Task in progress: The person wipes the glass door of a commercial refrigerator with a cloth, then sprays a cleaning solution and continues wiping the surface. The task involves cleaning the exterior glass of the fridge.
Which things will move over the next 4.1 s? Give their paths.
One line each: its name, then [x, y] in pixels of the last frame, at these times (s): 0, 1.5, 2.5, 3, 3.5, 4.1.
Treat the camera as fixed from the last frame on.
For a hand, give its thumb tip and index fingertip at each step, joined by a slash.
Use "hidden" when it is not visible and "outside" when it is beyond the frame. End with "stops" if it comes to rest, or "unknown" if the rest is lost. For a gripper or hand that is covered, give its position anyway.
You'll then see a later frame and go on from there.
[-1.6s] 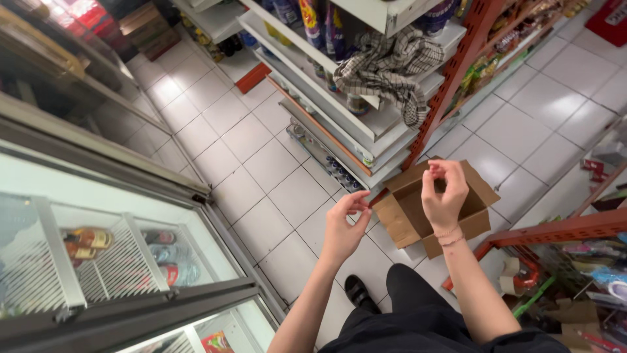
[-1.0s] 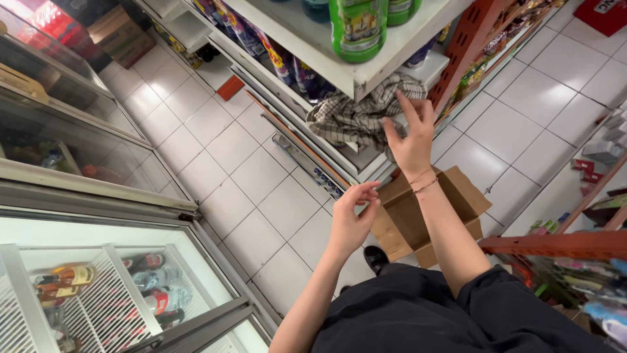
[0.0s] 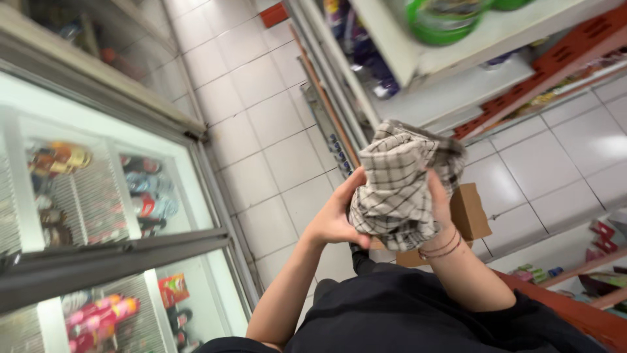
checkered cloth: [404, 184] outside outside outside outside outside
left hand: [367, 246]/[382, 162] outside outside outside outside unknown
right hand: [415, 161]/[389, 157] outside outside outside outside unknown

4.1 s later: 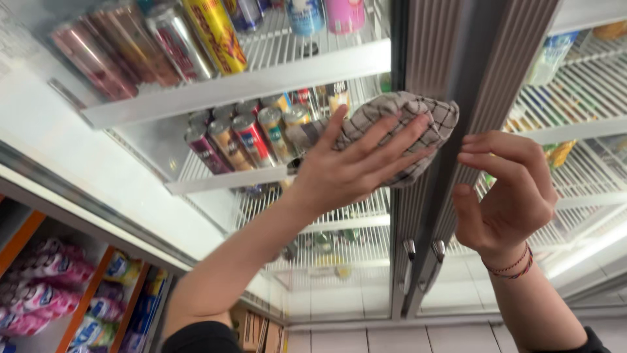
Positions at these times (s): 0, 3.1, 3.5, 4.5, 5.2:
checkered cloth: [397, 135] hidden [35, 170] [99, 109] [174, 170]
right hand: [458, 175]/[469, 155] [73, 43]/outside [4, 125]/outside [126, 173]/[96, 132] [197, 173]/[176, 152]

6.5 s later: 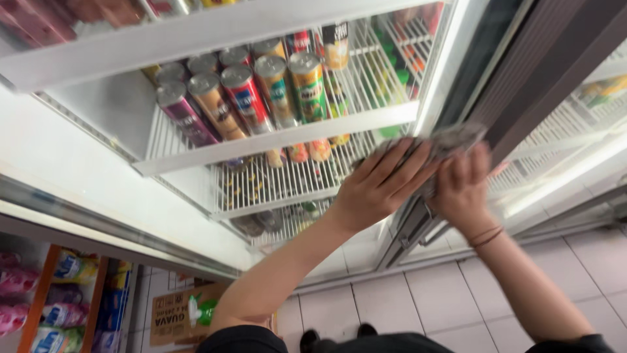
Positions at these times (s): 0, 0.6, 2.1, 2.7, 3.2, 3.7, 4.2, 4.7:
checkered cloth: [431, 152] [378, 131] [133, 223] [83, 223] [187, 264] [228, 246] [240, 246] [300, 252]
left hand: [414, 177]/[435, 159] [360, 143]/[379, 131] [138, 233]/[121, 233] [93, 237]/[55, 231] [178, 269]/[177, 260] [230, 269]/[222, 265] [245, 243]/[250, 241] [316, 258]/[327, 250]
right hand: [436, 179]/[443, 158] [375, 164]/[407, 121] [159, 238]/[136, 226] [117, 231]/[89, 218] [215, 270]/[197, 259] [251, 268]/[241, 261] [307, 288]/[301, 279] [381, 298]/[382, 286]

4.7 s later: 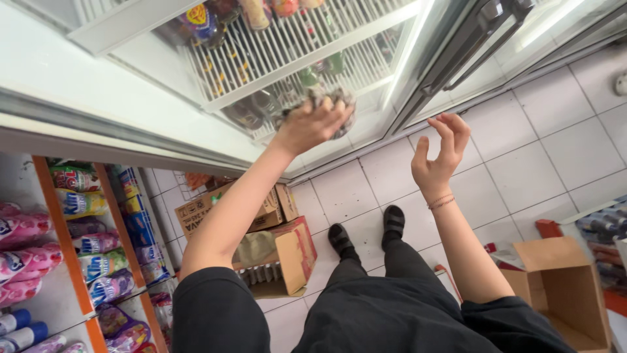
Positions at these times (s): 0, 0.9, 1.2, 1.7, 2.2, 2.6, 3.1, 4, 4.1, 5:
checkered cloth: [323, 110] [457, 25] [441, 53] [372, 132] [367, 138] [357, 112] [360, 107] [299, 154] [277, 162] [264, 168]
left hand: [343, 112]/[357, 99] [453, 41]/[482, 23] [437, 69]/[455, 53] [391, 132]/[393, 127] [380, 137]/[380, 134] [354, 111]/[363, 111] [360, 111]/[363, 108] [299, 153]/[296, 149] [280, 159]/[271, 158] [276, 168]/[262, 175]
right hand: [426, 136]/[429, 122] [487, 95]/[491, 77] [454, 107]/[457, 95] [424, 128]/[426, 121] [411, 136]/[414, 131] [397, 133]/[398, 131] [389, 138]/[391, 134] [320, 151]/[317, 143] [314, 150]/[310, 144] [323, 155]/[321, 148]

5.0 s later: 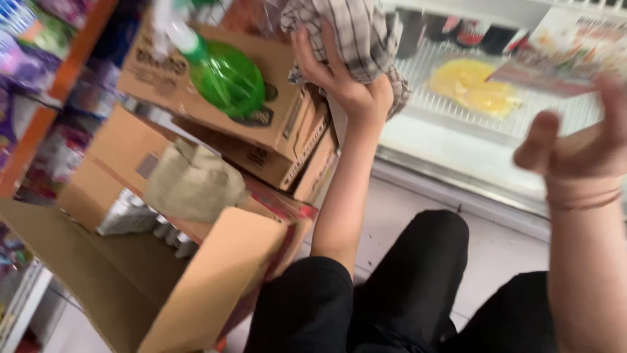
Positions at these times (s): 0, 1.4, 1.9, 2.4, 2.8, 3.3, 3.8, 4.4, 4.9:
checkered cloth: [348, 41] [501, 85] [488, 155] [488, 183] outside outside [518, 209] [461, 190] [397, 151]
left hand: [372, 70]/[330, 51] [503, 144]/[504, 115] [493, 169]/[502, 167] [506, 196]/[530, 198] outside outside [534, 231]/[552, 233] [465, 200]/[485, 203] [409, 151]/[389, 142]
right hand: [541, 125]/[584, 88] [519, 214]/[530, 197] [558, 234]/[578, 219] [604, 256]/outside outside outside [626, 300]/outside [538, 248]/[549, 231] [479, 222]/[482, 206]

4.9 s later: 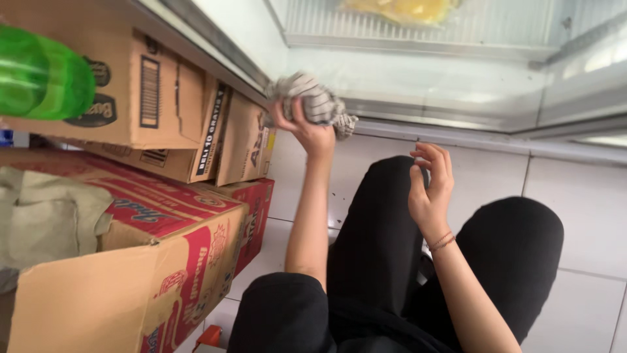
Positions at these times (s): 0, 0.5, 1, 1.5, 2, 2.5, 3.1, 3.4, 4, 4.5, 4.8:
checkered cloth: [312, 103] [207, 53] [314, 130] [197, 158] outside hidden hidden hidden hidden hidden hidden
green spray bottle: [41, 76] [41, 76] [41, 76] [41, 76] [40, 98] [80, 188] outside hidden hidden hidden hidden
olive green cloth: [49, 218] [49, 218] [49, 218] [49, 218] [49, 218] [49, 218] outside hidden hidden hidden hidden
left hand: [328, 98]/[295, 95] [243, 50]/[175, 50] [282, 123]/[273, 131] [101, 258]/[19, 233] outside outside outside unknown
right hand: [417, 166]/[416, 147] [366, 170]/[360, 152] [331, 163]/[332, 136] [179, 140]/[165, 119] outside unknown

